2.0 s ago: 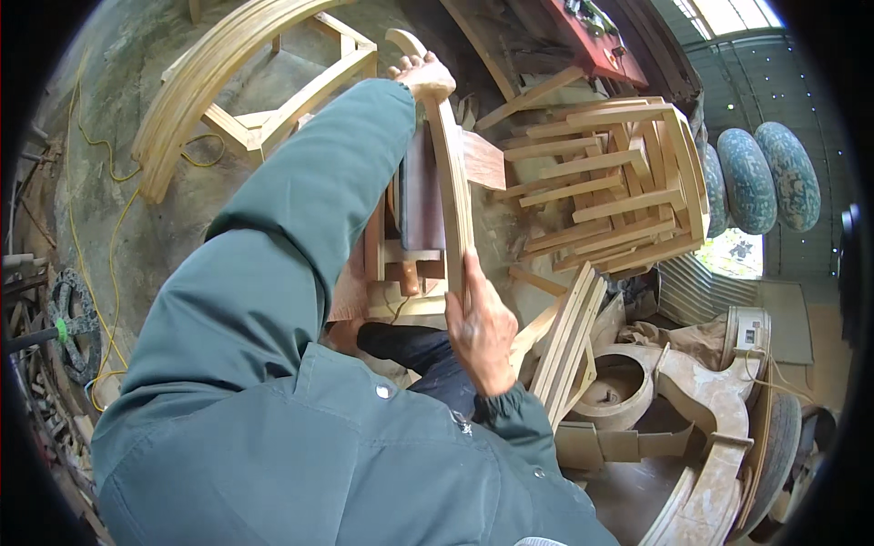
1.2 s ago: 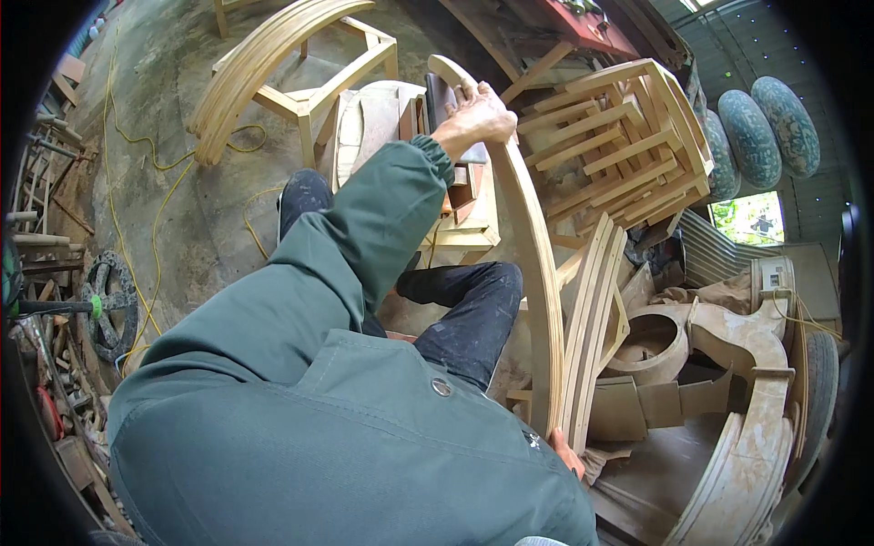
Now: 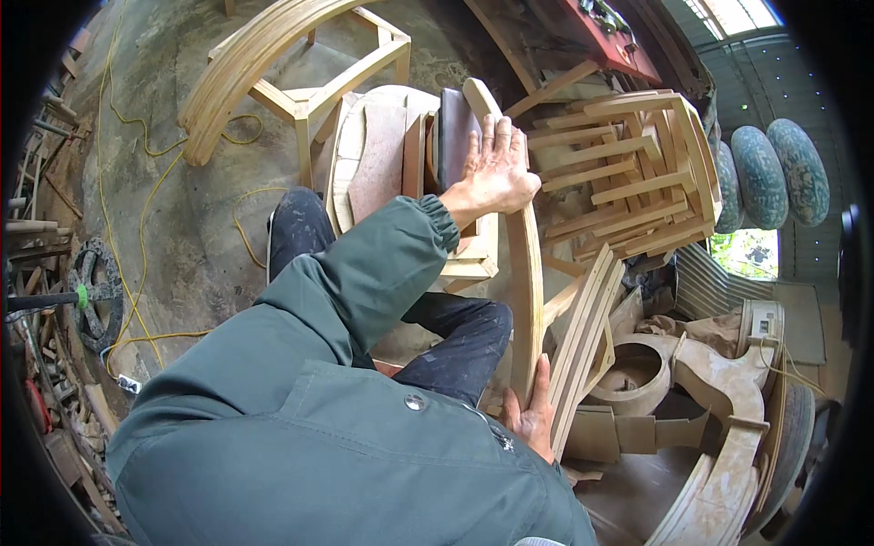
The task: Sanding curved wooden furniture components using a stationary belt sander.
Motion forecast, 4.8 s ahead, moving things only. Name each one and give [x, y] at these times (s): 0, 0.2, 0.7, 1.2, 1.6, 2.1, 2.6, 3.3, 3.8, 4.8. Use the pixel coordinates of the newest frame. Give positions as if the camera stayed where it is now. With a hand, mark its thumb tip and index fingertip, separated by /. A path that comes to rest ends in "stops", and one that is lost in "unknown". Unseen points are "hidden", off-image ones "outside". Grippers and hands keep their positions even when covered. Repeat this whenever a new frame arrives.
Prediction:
curved wooden rail: [524, 253] [510, 217] [496, 172] [530, 304] [566, 347] [613, 325] [669, 292] [712, 208] [633, 86] [593, 76]
left hand: [526, 175]/[509, 127] [507, 129]/[491, 93] [484, 83]/[470, 60] [536, 225]/[524, 179] [549, 311]/[563, 270] [557, 239]/[572, 224] [571, 191]/[573, 177] [576, 157]/[577, 143] [575, 121]/[565, 99] [560, 107]/[551, 81]
right hand: [506, 392]/[543, 354] [501, 334]/[537, 293] [494, 251]/[520, 208] [507, 442]/[548, 404] [560, 486]/[593, 447] [549, 338]/[609, 308] [647, 256]/[658, 236] [687, 171]/[690, 160] [662, 48]/[652, 44] [614, 38]/[622, 33]

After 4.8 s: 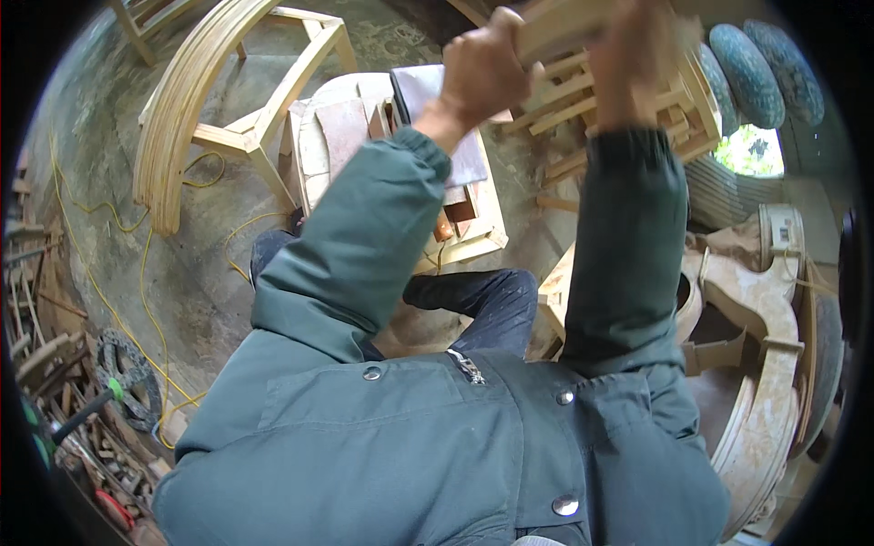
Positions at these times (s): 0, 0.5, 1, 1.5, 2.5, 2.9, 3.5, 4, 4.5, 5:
curved wooden rail: [574, 20] [577, 240] [636, 245] outside [439, 26] [446, 67] [455, 155] [439, 93] [421, 18] [432, 59]
left hand: [538, 61]/[520, 34] [521, 140]/[520, 130] [536, 156]/[542, 135] [524, 38]/[509, 13] outside [458, 15]/outside [453, 71]/[416, 21] [442, 40]/outside outside outside
right hand: outside [563, 240]/[588, 236] [607, 236]/[637, 227] [506, 96]/[533, 71] [441, 92]/[466, 53] [449, 132]/[460, 90] [490, 302]/[498, 256] [473, 216]/[476, 172] [435, 97]/[443, 58] [459, 153]/[465, 110]

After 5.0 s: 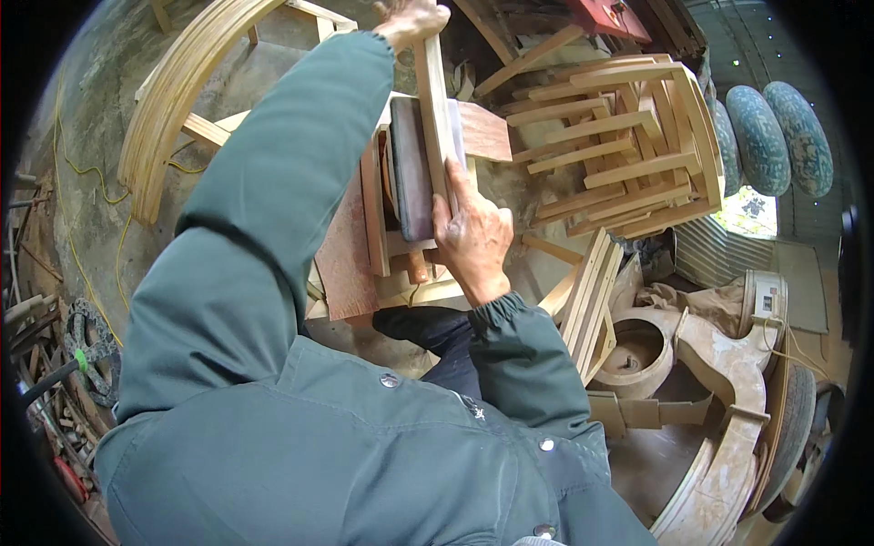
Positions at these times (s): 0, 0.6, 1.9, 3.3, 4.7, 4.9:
curved wooden rail: [432, 89] [452, 263] [434, 90] [529, 415] [509, 328] [487, 315]
left hand: [441, 8]/outside [441, 92]/[421, 36] [443, 10]/outside [517, 390]/[543, 395] [547, 206]/[542, 221] [520, 141]/[504, 150]
right hand: [442, 200]/[456, 154] [480, 433]/[491, 397] [442, 218]/[458, 168] [646, 535]/[655, 507] [522, 463]/[499, 445] [505, 472]/[505, 453]

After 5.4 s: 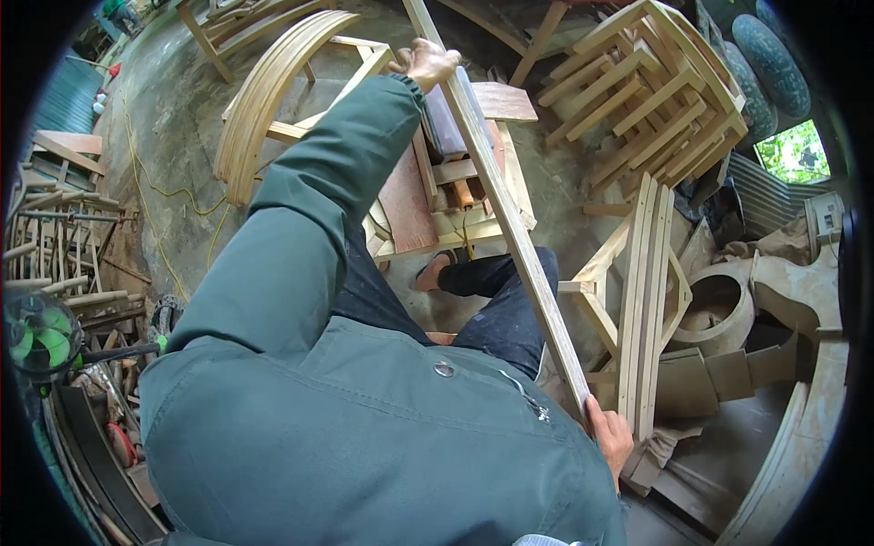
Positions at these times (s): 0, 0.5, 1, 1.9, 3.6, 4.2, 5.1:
curved wooden rail: [500, 202] [483, 196] [459, 131] [448, 91] [440, 57] [447, 75] [441, 20]
left hand: [453, 56]/[416, 47] [436, 54]/[406, 40] [422, 14]/[403, 10] [442, 35]/[408, 16] [433, 6]/[411, 8] [442, 41]/[425, 38] outside
right hand: [582, 425]/[593, 394] [563, 400]/[565, 369] [528, 307]/[527, 266] [483, 192]/[484, 158] [454, 114]/[454, 86] [459, 133]/[460, 100] [439, 57]/[447, 32]

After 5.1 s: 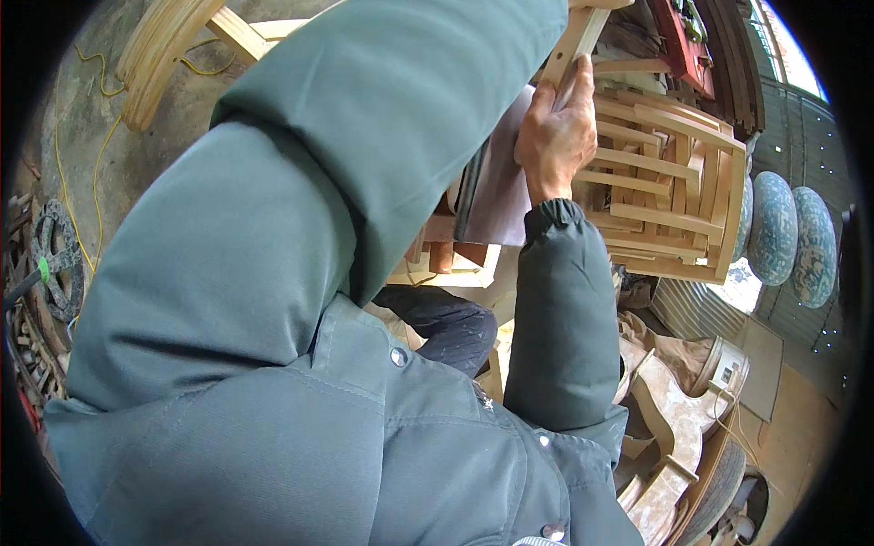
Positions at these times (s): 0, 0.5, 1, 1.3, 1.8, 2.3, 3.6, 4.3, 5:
curved wooden rail: [584, 27] [543, 51] [524, 159] [495, 283] [497, 243] [514, 117] [672, 42] [776, 348] [764, 358]
left hand: outside [581, 22]/outside [550, 89]/[564, 25] [516, 247]/[522, 179] [524, 168]/[532, 92] [547, 51]/outside unknown
right hand: [550, 83]/[588, 62] [523, 119]/[554, 88] [485, 289]/[519, 251] [462, 418]/[486, 394] [470, 370]/[498, 338] [484, 251]/[515, 204] [559, 85]/[566, 93] [557, 148]/[570, 144] [558, 145]/[569, 135]

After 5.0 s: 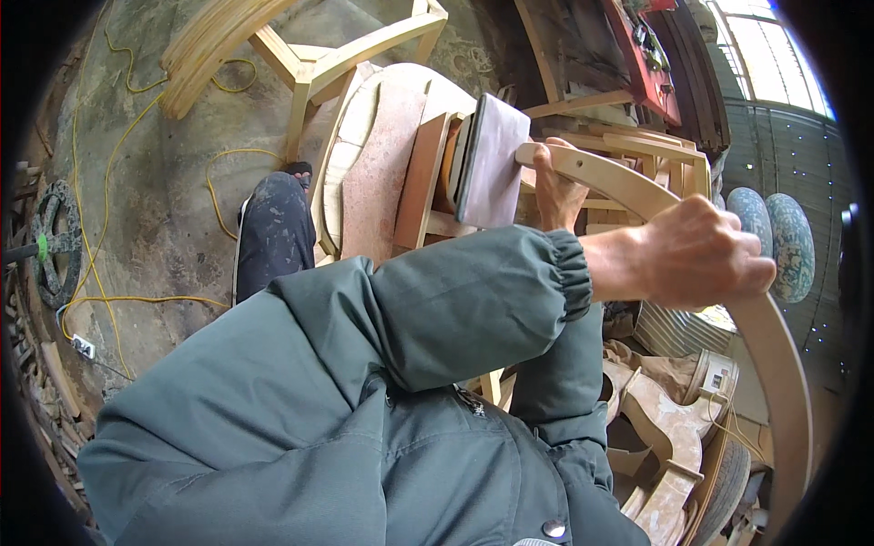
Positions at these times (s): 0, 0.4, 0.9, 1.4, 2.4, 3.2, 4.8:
curved wooden rail: [731, 273] [679, 292] [733, 313] [747, 298] [608, 396] [566, 364] [499, 373]
left hand: [748, 289]/[745, 273] [698, 323]/[698, 310] [741, 322]/[736, 310] [754, 305]/[752, 291] [612, 390]/[614, 388] [562, 387]/[573, 337] [521, 296]/[523, 271]
right hand: [536, 149]/[544, 143] [536, 132]/[550, 124] [521, 180]/[532, 166] [511, 179]/[524, 165] [560, 509]/[593, 512] [520, 511]/[558, 492] [450, 496]/[458, 489]

